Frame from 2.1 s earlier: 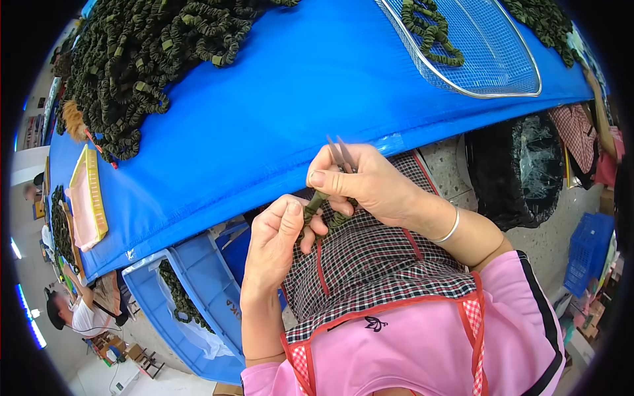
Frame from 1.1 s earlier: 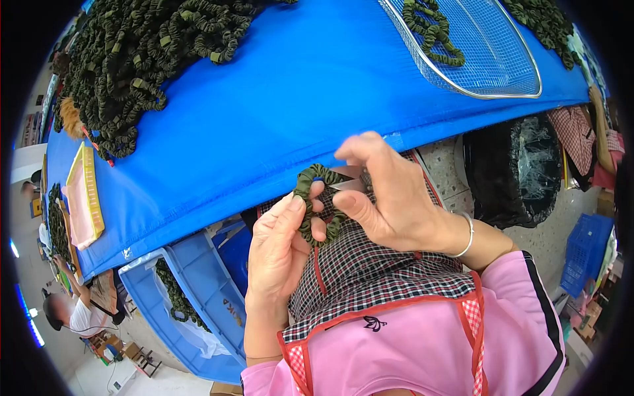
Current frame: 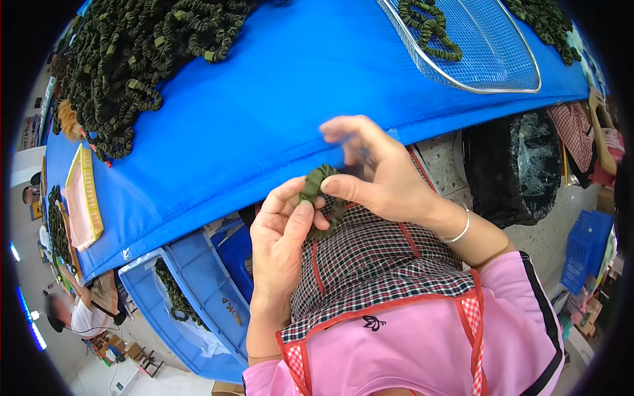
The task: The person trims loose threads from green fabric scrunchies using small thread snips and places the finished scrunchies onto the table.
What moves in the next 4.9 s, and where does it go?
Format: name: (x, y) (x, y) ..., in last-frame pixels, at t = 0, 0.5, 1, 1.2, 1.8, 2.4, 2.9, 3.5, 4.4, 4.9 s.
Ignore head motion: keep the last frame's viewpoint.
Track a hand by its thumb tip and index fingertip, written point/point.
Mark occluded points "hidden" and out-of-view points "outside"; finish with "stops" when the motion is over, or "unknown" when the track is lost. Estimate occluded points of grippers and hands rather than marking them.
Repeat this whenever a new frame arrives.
small metal thread snips: (361, 161) (333, 169) (345, 188) (353, 171) (346, 173) (343, 171) (342, 166) (351, 162) (353, 172) (356, 152)
green fabric scrunchie: (323, 201) (317, 219) (309, 223) (323, 216) (327, 211) (324, 212) (322, 208) (335, 201) (336, 204) (337, 192)
left hand: (304, 200)/(309, 181) (327, 208)/(315, 192) (306, 220)/(299, 205) (291, 209)/(310, 205) (303, 204)/(308, 203) (317, 217)/(310, 205) (316, 204)/(313, 200) (328, 215)/(322, 213) (306, 194)/(320, 201) (330, 214)/(335, 215)
right hand: (329, 176)/(329, 148) (309, 185)/(321, 186) (319, 208)/(327, 209) (326, 189)/(340, 200) (321, 185)/(338, 199) (319, 182)/(330, 201) (315, 177)/(326, 193) (332, 169)/(353, 187) (329, 171)/(352, 183) (328, 158)/(346, 173)

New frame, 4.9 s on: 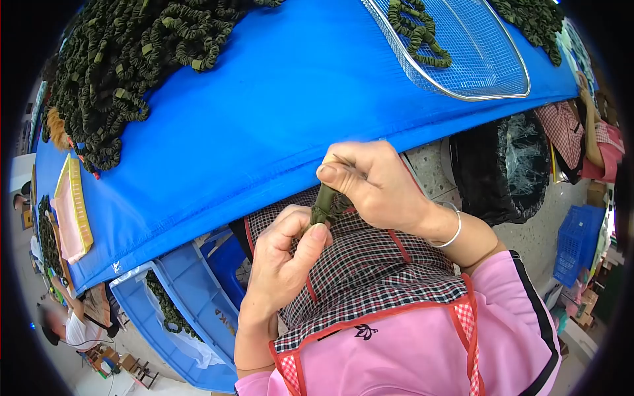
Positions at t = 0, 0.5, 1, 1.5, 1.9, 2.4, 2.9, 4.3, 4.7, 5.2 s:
small metal thread snips: (347, 164) (333, 188) (361, 169) (350, 195) (363, 184) (331, 196) (324, 195) (306, 119) (303, 127) (310, 146)
green fabric scrunchie: (328, 205) (306, 221) (336, 214) (324, 231) (326, 232) (309, 235) (321, 228) hidden hidden hidden
green fabric scrunchie: hidden hidden hidden hidden hidden hidden hidden hidden (198, 48) (277, 203)
left hand: (322, 227)/(326, 227) (283, 209)/(277, 204) (302, 228)/(310, 222) (302, 219)/(303, 200) (295, 232)/(292, 231) (279, 227)/(292, 216) (283, 222)/(302, 226) (156, 327)/(155, 333) (204, 73)/(193, 58) (242, 181)/(278, 185)
right hand: (318, 171)/(337, 186) (305, 200)/(320, 213) (332, 182)/(351, 201) (323, 209)/(339, 221) (332, 202)/(344, 214) (303, 210)/(308, 221) (296, 227)/(304, 217) (295, 110)/(295, 103) (300, 114)/(306, 109) (277, 170)/(274, 150)

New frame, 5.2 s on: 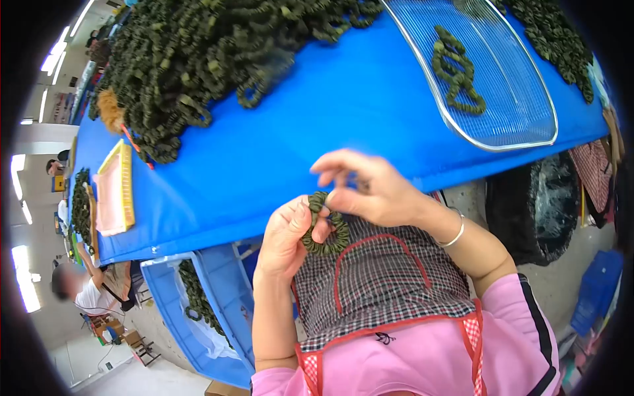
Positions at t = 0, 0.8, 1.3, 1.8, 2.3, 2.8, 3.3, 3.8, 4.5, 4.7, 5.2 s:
small metal thread snips: (357, 182) (377, 199) (376, 203) (371, 205) (370, 215) (390, 204) (374, 211) (359, 283) (370, 212) (374, 224) (375, 204)
green fabric scrunchie: (325, 224) (342, 235) (336, 235) (345, 234) (338, 235) (344, 232) (336, 239) (323, 221) (341, 239) stops
left hand: (299, 202)/(326, 209) (315, 225)/(332, 222) (314, 221)/(327, 222) (324, 226)/(333, 226) (342, 240)/(327, 227) (333, 251)/(319, 242) (329, 245)/(316, 236) (312, 232)/(311, 221) (340, 242)/(332, 218) (347, 241)/(340, 224) (322, 242)/(326, 240)
right hand: (329, 198)/(327, 181) (354, 207)/(350, 210) (348, 210)/(342, 211) (344, 213)/(338, 220) (345, 229)/(344, 226) (361, 213)/(354, 208) (346, 219)/(344, 219) (331, 266)/(334, 250) (340, 220)/(346, 226) (342, 231)/(351, 231) (344, 206)/(350, 217)

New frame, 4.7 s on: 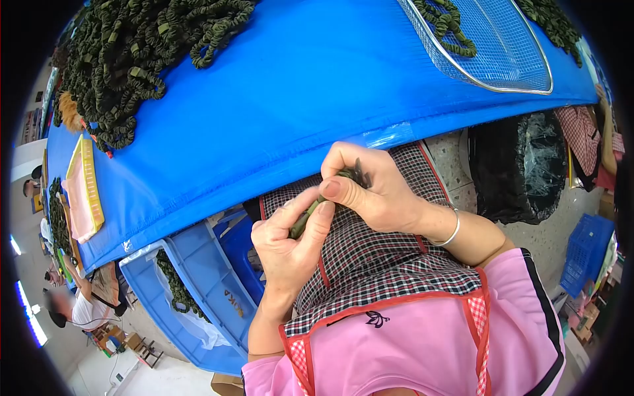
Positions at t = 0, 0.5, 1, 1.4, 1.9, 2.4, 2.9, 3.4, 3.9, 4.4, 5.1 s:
small metal thread snips: (362, 175) (361, 151) (349, 161) (364, 139) (354, 174) (347, 156) (341, 152) (333, 122) (313, 126) (326, 139) (352, 152)
green fabric scrunchie: (322, 202) (322, 202) (305, 182) (328, 189) (325, 202) (315, 208) (320, 208) (148, 291) hidden hidden hidden
green fabric scrunchie: (203, 54) (203, 54) (203, 54) (203, 54) (203, 54) (203, 54) (203, 54) (203, 54) (203, 54) (264, 162) (316, 188)
left hand: (329, 201)/(318, 181) (298, 206)/(303, 203) (298, 194)/(286, 178) (304, 187)/(312, 189) (319, 197)/(316, 197) (290, 193)/(308, 199) (299, 200)/(311, 201) (148, 292)/(148, 295) (202, 60)/(190, 58) (260, 181)/(272, 171) (267, 205)/(263, 190)
right hand: (322, 187)/(334, 188) (321, 155)/(330, 171) (314, 158)/(318, 171) (332, 136)/(337, 159) (321, 175)/(326, 188) (319, 160)/(307, 168) (316, 163)/(323, 162) (306, 117)/(308, 113) (316, 111)/(317, 105) (295, 148)/(299, 128) (316, 176)/(314, 170)

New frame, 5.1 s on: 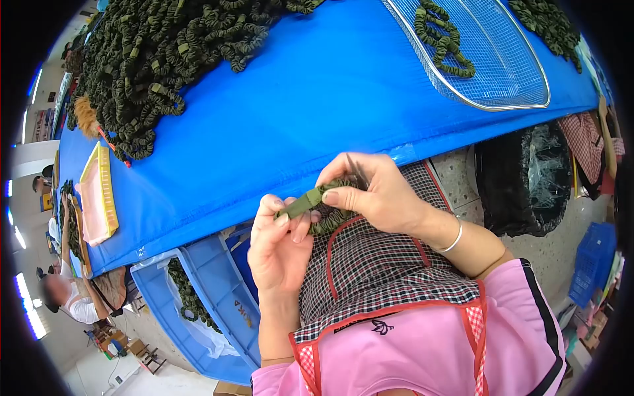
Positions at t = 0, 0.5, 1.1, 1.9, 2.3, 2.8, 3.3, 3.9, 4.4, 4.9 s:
small metal thread snips: (358, 173) (361, 177) (358, 188) (375, 186) (381, 175) (375, 178) (352, 218) (372, 192) (367, 186) (372, 202)
green fabric scrunchie: (325, 205) (321, 222) (320, 227) (330, 233) (334, 229) (332, 232) (310, 236) (315, 227) (325, 221) (319, 219)
left hand: (282, 219)/(278, 205) (290, 207)/(312, 214) (329, 219)/(321, 204) (319, 231)/(316, 232) (307, 233)/(307, 235) (309, 233)/(314, 222) (315, 232)/(313, 230) (329, 222)/(325, 204) (311, 217)/(313, 209) (313, 229)/(313, 239)
right hand: (325, 194)/(324, 189) (338, 193)/(332, 196) (330, 215)/(336, 202) (338, 215)/(349, 202) (349, 200)/(356, 187) (343, 202)/(348, 192) (328, 238)/(331, 231) (341, 207)/(340, 218) (337, 202)/(324, 202) (342, 219)/(339, 212)

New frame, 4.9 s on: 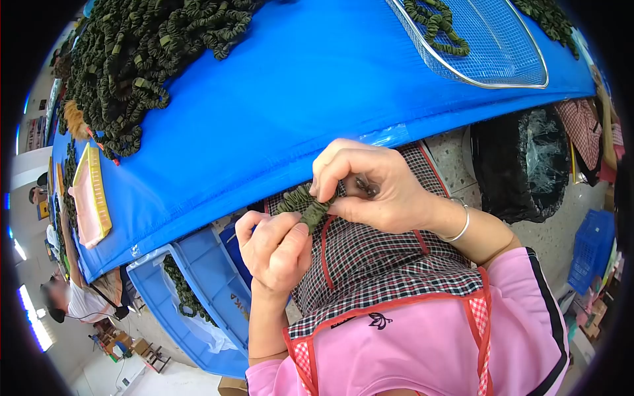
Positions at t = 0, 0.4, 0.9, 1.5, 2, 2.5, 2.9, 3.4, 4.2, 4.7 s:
small metal thread snips: (364, 185) (357, 189) (337, 167) (327, 135) (320, 113) (328, 170) (332, 170) (345, 164) (351, 146) (349, 153)
green fabric scrunchie: hidden hidden hidden hidden (143, 93) (298, 207) (309, 220) (326, 220) (330, 212) (329, 210)
left hand: (302, 217)/(301, 228) (302, 223)/(303, 237) (278, 209)/(269, 193) (150, 263)/(137, 263) (161, 97)/(161, 108) (306, 219)/(292, 198) (271, 211)/(276, 190) (284, 203)/(299, 214) (297, 210)/(309, 208) (305, 207)/(311, 209)
right hand: (332, 205)/(328, 197) (324, 211)/(320, 199) (301, 192)/(299, 188) (317, 71)/(311, 63) (308, 97)/(307, 82) (299, 197)/(294, 187) (309, 185)/(313, 197) (312, 179)/(316, 192) (317, 166)/(320, 163) (318, 170)/(319, 166)

